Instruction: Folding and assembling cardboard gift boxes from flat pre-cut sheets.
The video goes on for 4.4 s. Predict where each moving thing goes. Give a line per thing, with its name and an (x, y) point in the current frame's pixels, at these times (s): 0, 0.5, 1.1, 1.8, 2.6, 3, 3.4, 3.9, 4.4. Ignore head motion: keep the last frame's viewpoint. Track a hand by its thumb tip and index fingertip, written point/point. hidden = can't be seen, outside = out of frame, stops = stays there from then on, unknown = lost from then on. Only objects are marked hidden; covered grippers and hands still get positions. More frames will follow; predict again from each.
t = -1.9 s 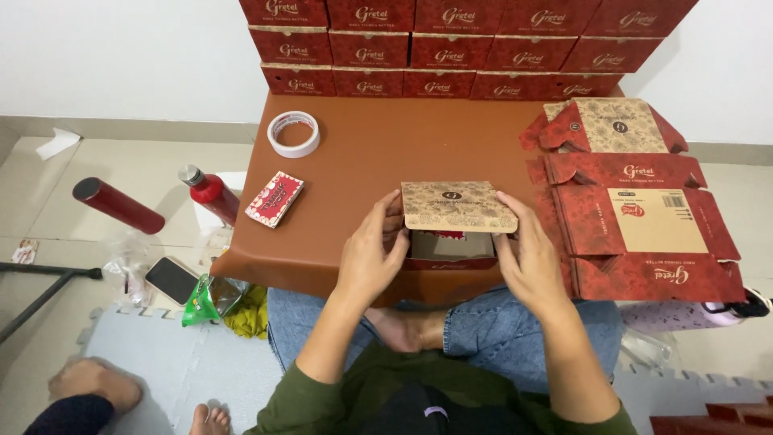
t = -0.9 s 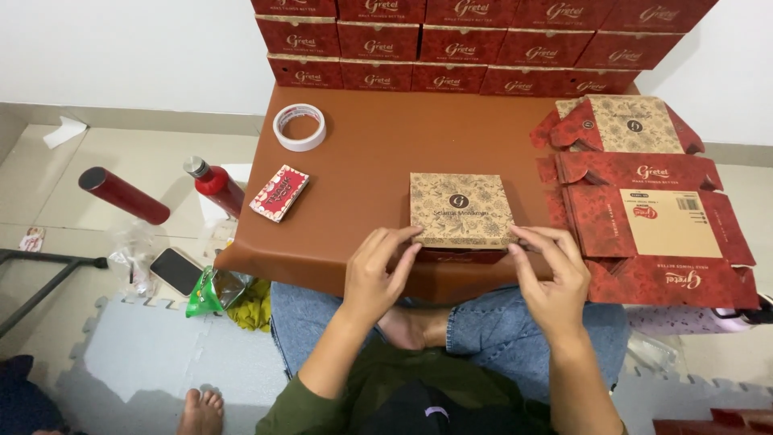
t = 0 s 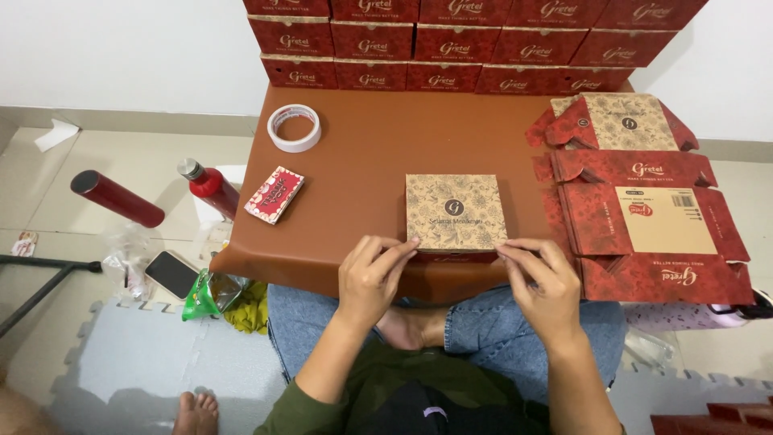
assembled red gift box with tan floral lid: (454, 217) (458, 216) outside outside outside outside hidden hidden hidden
red and tan pre-cut cardboard box sheet: (646, 203) (646, 203) (646, 203) (646, 203) (646, 203) (646, 203) (646, 203) (646, 203) (666, 194)
left hand: (412, 250)/(415, 246) (413, 253)/(417, 247) outside outside (426, 223)/(419, 192) (444, 229)/(436, 195) (568, 261)/(575, 212) (579, 269)/(593, 222) (582, 272)/(590, 221)
right hand: (507, 252)/(498, 250) (494, 256)/(497, 250) (665, 13)/outside outside (437, 231)/(441, 198) (456, 256)/(457, 222) (578, 299)/(601, 257) (631, 294)/(619, 268) (663, 267)/(665, 256)

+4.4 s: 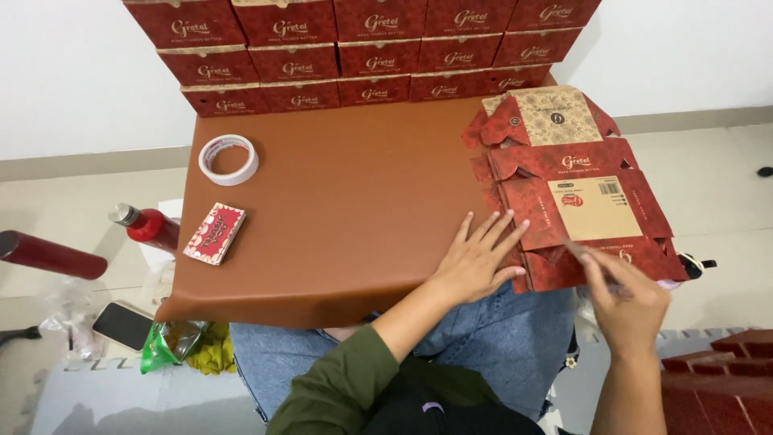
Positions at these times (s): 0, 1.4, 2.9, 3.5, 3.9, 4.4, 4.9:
red and tan pre-cut cardboard box sheet: (582, 190) (412, 202) (386, 195) (394, 231) (395, 229) (403, 228) (396, 234)
left hand: (522, 271)/(522, 221) (375, 274)/(388, 263) (324, 249)/(335, 232) (321, 275)/(313, 273) (335, 243)/(317, 221) (333, 244)/(317, 221) (332, 200)/(323, 181)
right hand: (592, 258)/(591, 247) (504, 263)/(509, 240) (402, 268)/(418, 224) (474, 258)/(488, 233) (454, 238)/(455, 213) (346, 248)/(345, 209) (435, 276)/(438, 241)

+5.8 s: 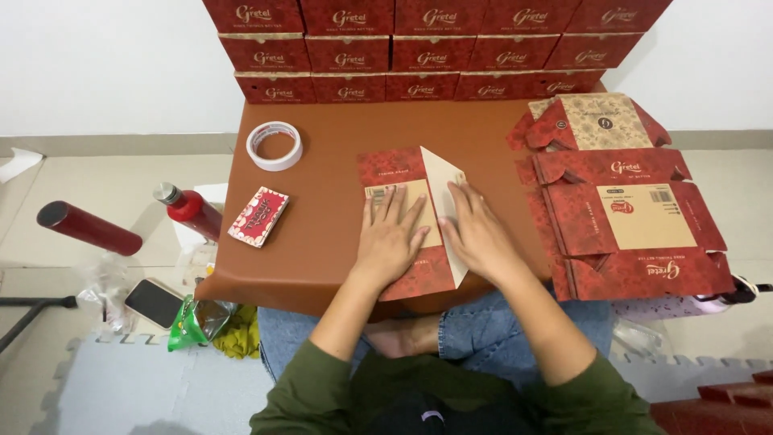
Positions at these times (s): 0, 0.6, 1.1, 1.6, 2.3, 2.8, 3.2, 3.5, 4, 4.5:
red and tan pre-cut cardboard box sheet: (413, 222) (420, 223) (410, 228) (413, 232) (406, 232) (429, 182) (424, 183) (426, 188) (428, 198) (428, 199)
left hand: (427, 231)/(424, 199) (441, 237)/(441, 224) (370, 255)/(370, 218) (376, 252)/(372, 221) (368, 247)/(369, 219) (423, 272)/(425, 252) (411, 248)/(404, 198) (412, 240)/(413, 235) (411, 277)/(417, 273) (384, 287)/(395, 277)
right hand: (440, 221)/(450, 183) (482, 232)/(474, 202) (463, 224)/(467, 191) (414, 213)/(423, 179) (422, 292)/(433, 233) (488, 137)/(504, 102) (489, 221)/(474, 186) (488, 230)/(480, 234) (478, 280)/(459, 264) (467, 262)/(457, 252)

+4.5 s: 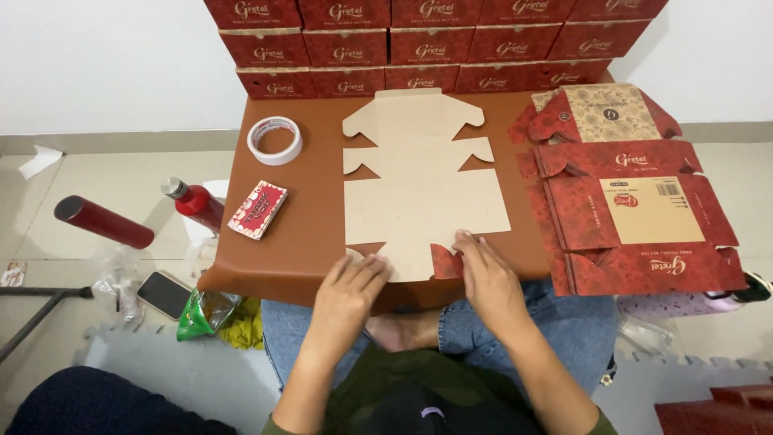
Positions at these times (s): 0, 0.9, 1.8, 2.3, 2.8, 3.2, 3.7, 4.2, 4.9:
left hand: (378, 280)/(389, 270) (410, 263)/(391, 245) (412, 266)/(410, 248) (405, 205)/(400, 182) (406, 192)/(391, 167) (405, 192)/(391, 166) (392, 165)/(392, 143) (398, 166)/(396, 147) (391, 129)/(394, 109)
right hand: (464, 255)/(453, 245) (458, 260)/(480, 237) (468, 212)/(453, 189) (462, 199)/(452, 182) (452, 188)/(449, 165) (453, 156)/(447, 145) (450, 157)/(443, 136) (448, 131)/(436, 110) (445, 122)/(436, 102)

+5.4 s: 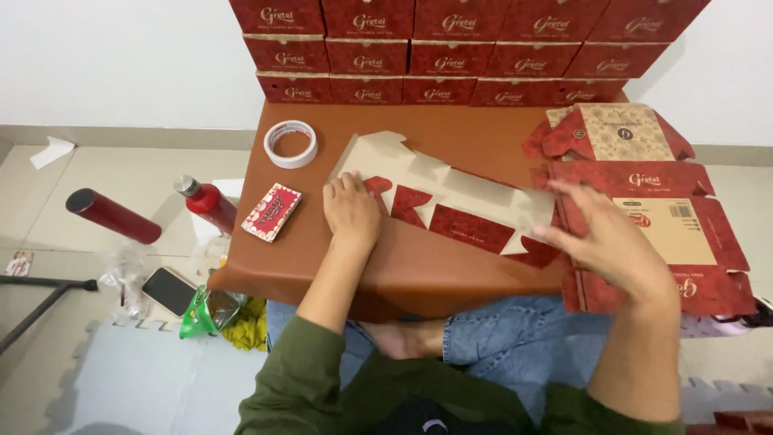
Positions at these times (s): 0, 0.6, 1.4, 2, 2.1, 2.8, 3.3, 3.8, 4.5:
red and tan pre-cut cardboard box sheet: (444, 203) (442, 209) (431, 204) (459, 215) (464, 221) (447, 216) (452, 212) (461, 205) (449, 202)
left hand: (372, 193)/(351, 174) (463, 234)/(471, 215) (487, 247)/(488, 233) (388, 244)/(405, 230) (403, 268)/(405, 243) (400, 280)/(399, 281) (421, 271)/(421, 269) stops
right hand: (538, 231)/(550, 186) (524, 257)/(522, 253) (540, 238)/(517, 222) (515, 286)/(502, 268) (464, 292)/(462, 284) (449, 253)/(448, 254) (452, 251)/(445, 246) (497, 243)/(494, 246) (448, 253)/(445, 256)

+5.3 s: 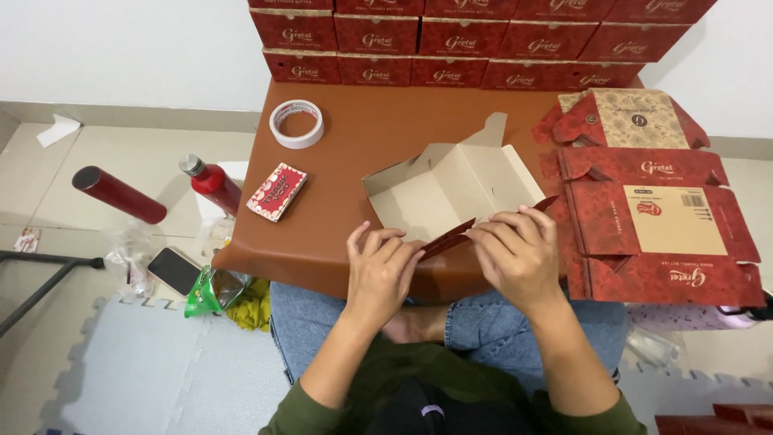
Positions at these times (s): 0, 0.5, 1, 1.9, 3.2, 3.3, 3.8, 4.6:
red greeting card with floral border: (277, 191) (277, 191) (277, 191) (277, 191) (276, 185) (275, 185) (273, 186) (431, 201)
left hand: (422, 249)/(422, 245) (426, 247)/(426, 242) (448, 269)/(442, 252) (398, 179)/(405, 178) (292, 202)/(280, 190) (285, 199)/(281, 192) (277, 203)/(283, 199) (425, 206)/(431, 208)
right hand: (477, 230)/(469, 233) (475, 235)/(469, 237) (465, 241)/(454, 244) (463, 249)/(465, 246) (468, 258)/(468, 238) (464, 253)/(459, 240) (437, 263)/(427, 257) (453, 208)/(455, 211)

